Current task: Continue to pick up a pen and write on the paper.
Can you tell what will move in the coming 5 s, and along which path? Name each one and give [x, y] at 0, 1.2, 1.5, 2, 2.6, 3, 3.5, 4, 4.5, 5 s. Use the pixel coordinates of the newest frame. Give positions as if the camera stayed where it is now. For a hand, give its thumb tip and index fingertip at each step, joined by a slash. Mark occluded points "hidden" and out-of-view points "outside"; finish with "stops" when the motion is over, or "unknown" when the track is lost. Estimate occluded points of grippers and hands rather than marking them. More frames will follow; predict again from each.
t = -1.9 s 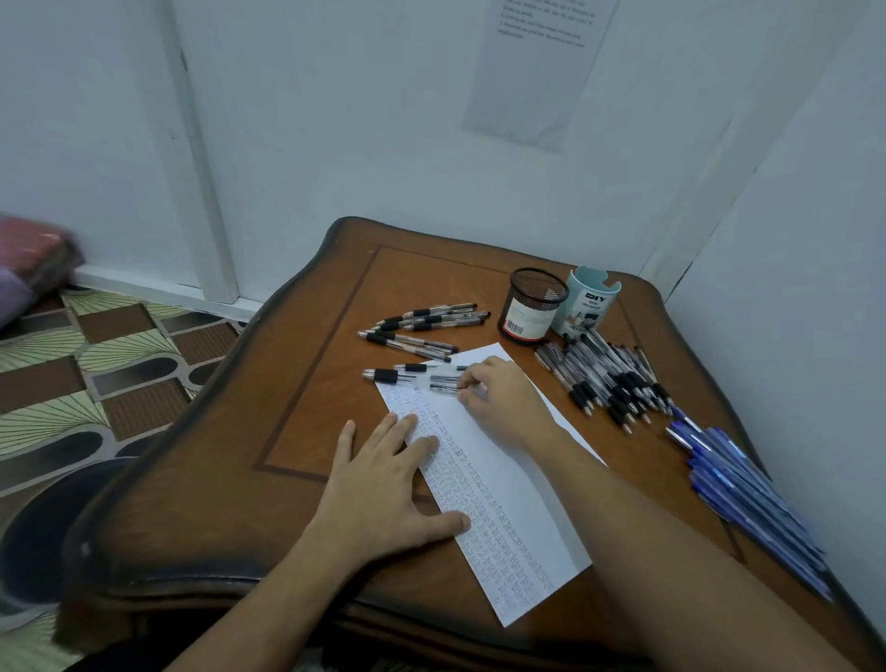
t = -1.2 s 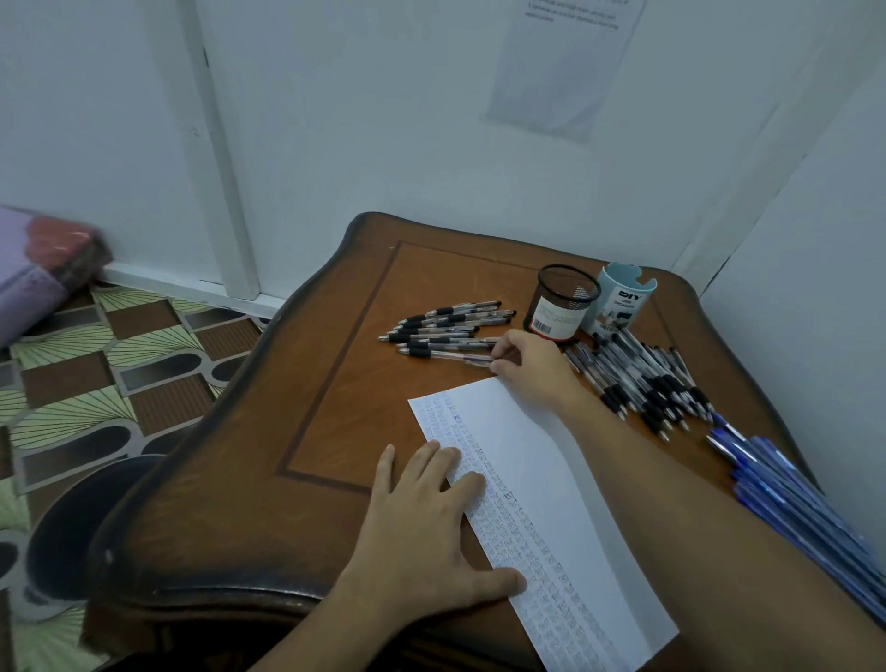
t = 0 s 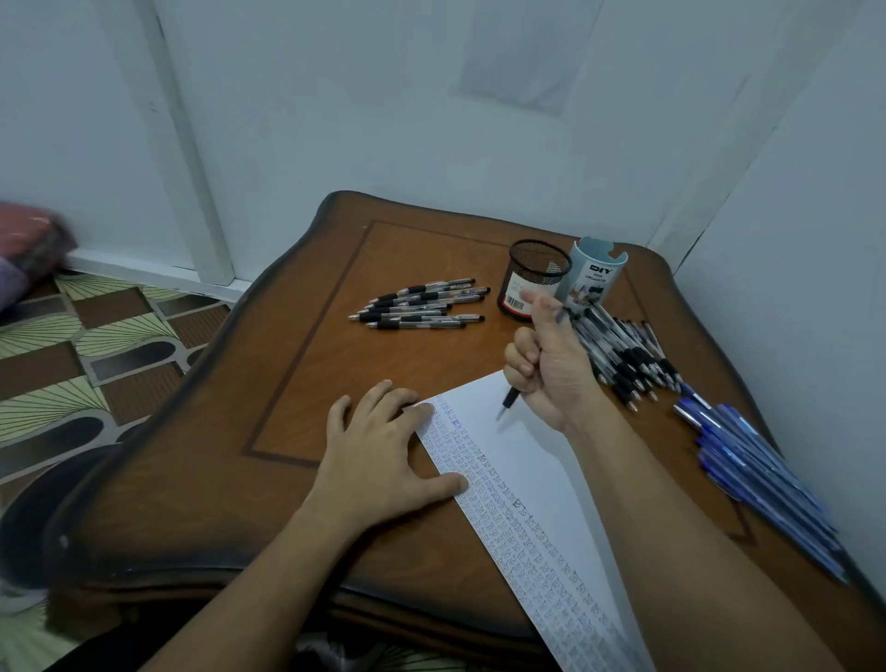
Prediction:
white sheet of paper with writing: [533, 506] [522, 460] stops
clear pen with black grip: [534, 360] [493, 345] [494, 346] [492, 347] [493, 346] [494, 345] [498, 344] [507, 334] [503, 334] [604, 345]
left hand: [469, 477]/[435, 399] [461, 450]/[435, 391] [460, 445]/[434, 380] [458, 443]/[434, 380] [458, 442]/[434, 382] [460, 442]/[436, 379] [459, 444]/[435, 382] [459, 443]/[436, 378] [459, 442]/[434, 378] [456, 437]/[428, 372]
right hand: [533, 296]/[518, 297] [445, 361]/[475, 368] [445, 366]/[476, 370] [446, 365]/[474, 369] [448, 365]/[474, 370] [450, 366]/[477, 369] [453, 361]/[479, 367] [515, 301]/[486, 312] [500, 311]/[501, 317] [595, 339]/[598, 321]

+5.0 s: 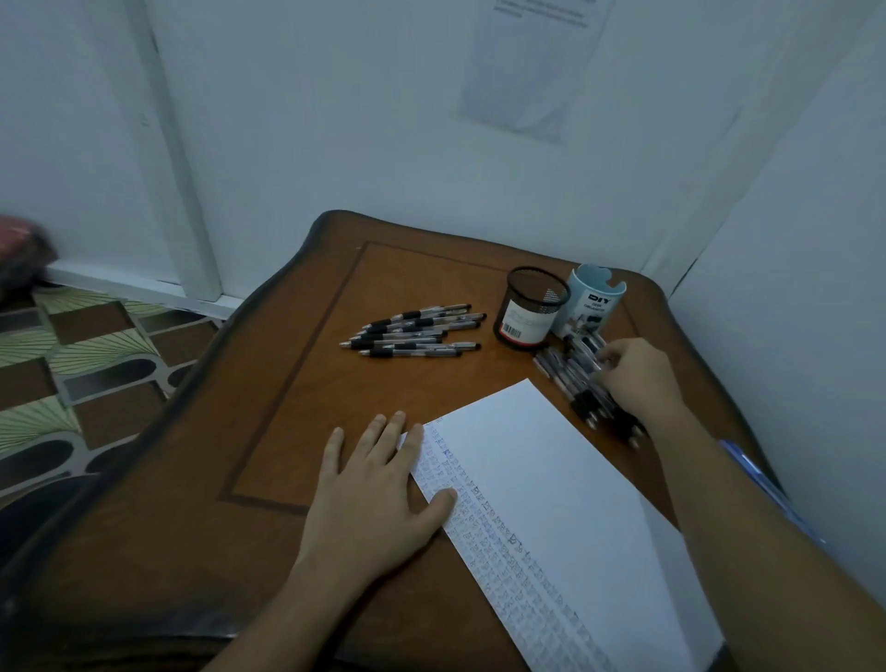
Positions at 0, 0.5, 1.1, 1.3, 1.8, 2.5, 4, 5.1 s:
clear pen with black grip: [411, 352] [408, 353] [436, 357] [494, 354] [506, 384] [489, 381] stops
right hand: [595, 371]/[597, 352] [449, 360]/[441, 346] [472, 353]/[474, 348] [515, 314]/[513, 306] [503, 323]/[494, 314] [447, 364]/[454, 383] [433, 396]/[462, 406] [438, 395]/[466, 404]

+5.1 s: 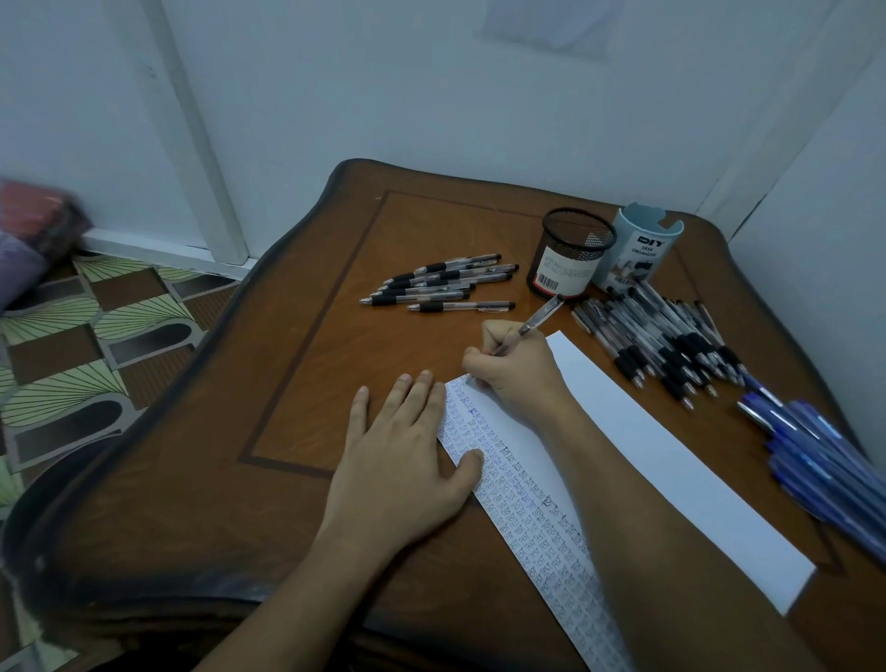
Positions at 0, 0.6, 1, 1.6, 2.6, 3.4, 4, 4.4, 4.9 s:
clear pen with black grip: [518, 335] [518, 334] [534, 323] [561, 315] hidden hidden hidden hidden hidden
clear pen with black grip: [461, 306] [461, 306] [461, 306] [461, 306] [477, 300] [549, 322] [520, 341] stops
right hand: [467, 353]/[497, 362] [467, 350]/[496, 362] [544, 283]/[507, 306] [557, 315]/[538, 300] [508, 303]/[512, 299] [529, 266]/[504, 261] [466, 326]/[476, 345] [462, 356]/[495, 366] [464, 358]/[495, 367]

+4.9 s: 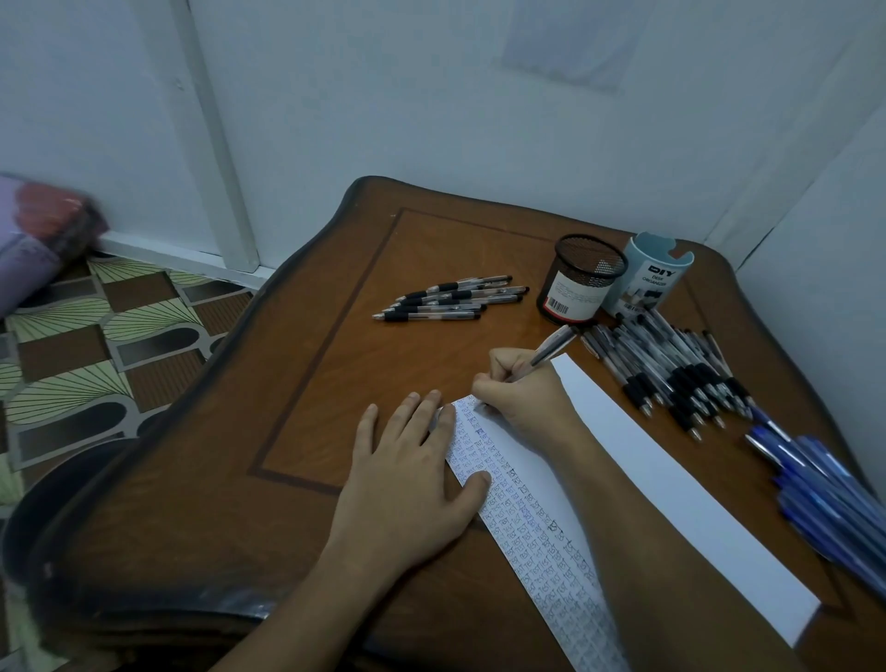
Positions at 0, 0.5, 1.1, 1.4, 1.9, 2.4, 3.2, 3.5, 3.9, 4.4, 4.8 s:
clear pen with black grip: [527, 366] [528, 366] [529, 365] [529, 364] [529, 366] [529, 365] [530, 364] [562, 355] [525, 348] [561, 363] [674, 341]
right hand: [474, 379]/[505, 390] [475, 376]/[506, 390] [476, 376]/[510, 389] [475, 377]/[511, 386] [478, 375]/[512, 388] [480, 371]/[512, 386] [481, 373]/[515, 388] [511, 340]/[519, 364] [522, 315]/[503, 318] [544, 344]/[539, 341] [671, 325]/[673, 308]

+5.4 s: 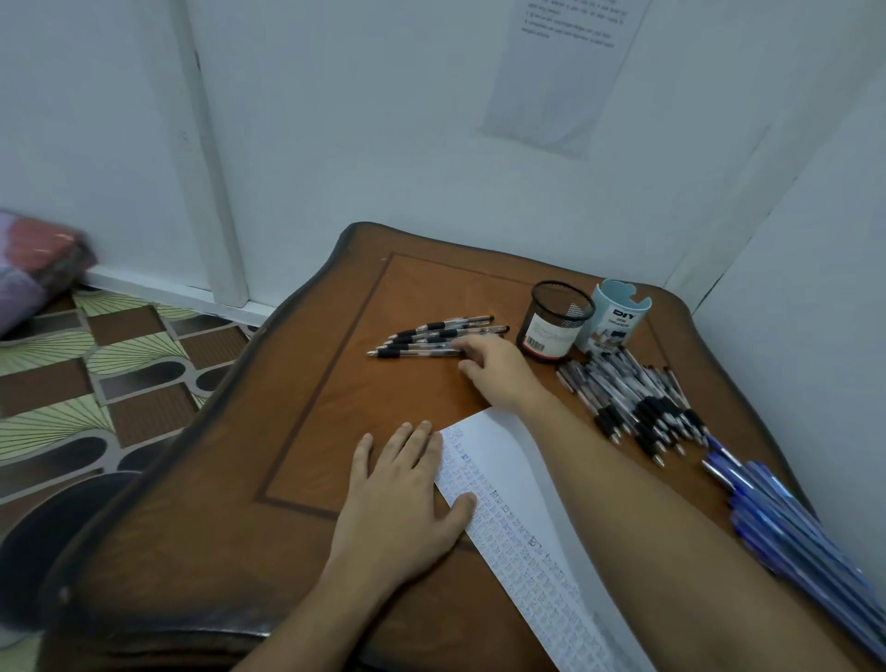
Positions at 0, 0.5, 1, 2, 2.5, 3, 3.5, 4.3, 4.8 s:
clear pen with black grip: [417, 352] [463, 356] [535, 404] [518, 398] stops
right hand: [462, 361]/[450, 342] [488, 340]/[487, 341] [532, 333]/[524, 330] [452, 395]/[487, 416] [459, 409]/[491, 427] [462, 409]/[492, 423] stops

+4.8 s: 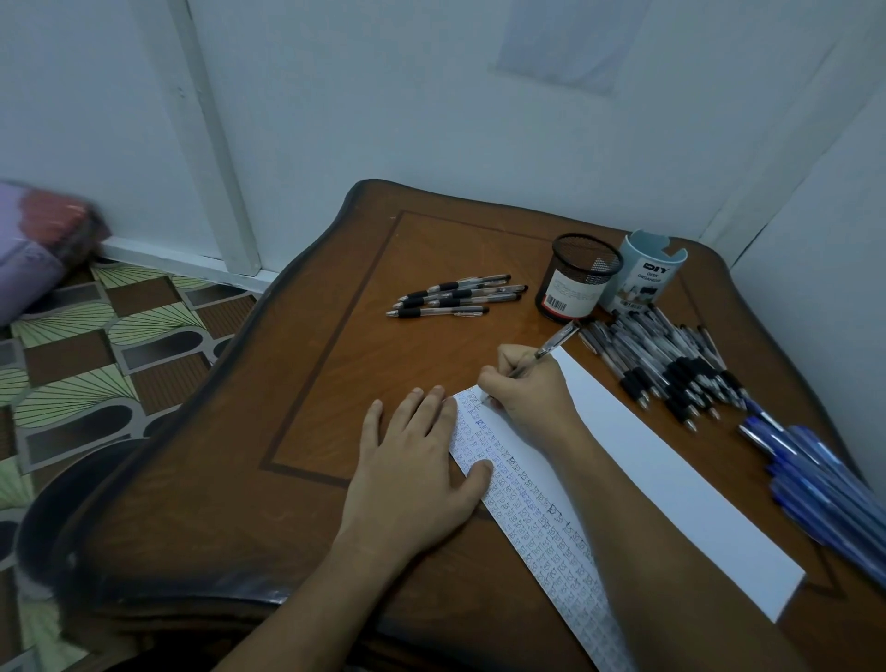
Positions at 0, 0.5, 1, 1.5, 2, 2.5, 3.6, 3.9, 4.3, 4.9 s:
clear pen with black grip: [532, 359] [531, 360] [531, 358] [570, 349] [567, 320] [646, 344] hidden hidden hidden hidden
clear pen with black grip: [438, 312] [438, 312] [438, 312] [438, 312] [438, 312] [438, 312] [432, 316] [469, 303] [570, 357] [546, 337]
right hand: [481, 370]/[515, 387] [482, 370]/[516, 385] [483, 371]/[517, 384] [531, 321]/[528, 360] [569, 291]/[534, 289] [650, 350]/[632, 326] [472, 328]/[473, 325] [513, 299]/[515, 292] [569, 295]/[567, 279] [585, 300]/[522, 327]

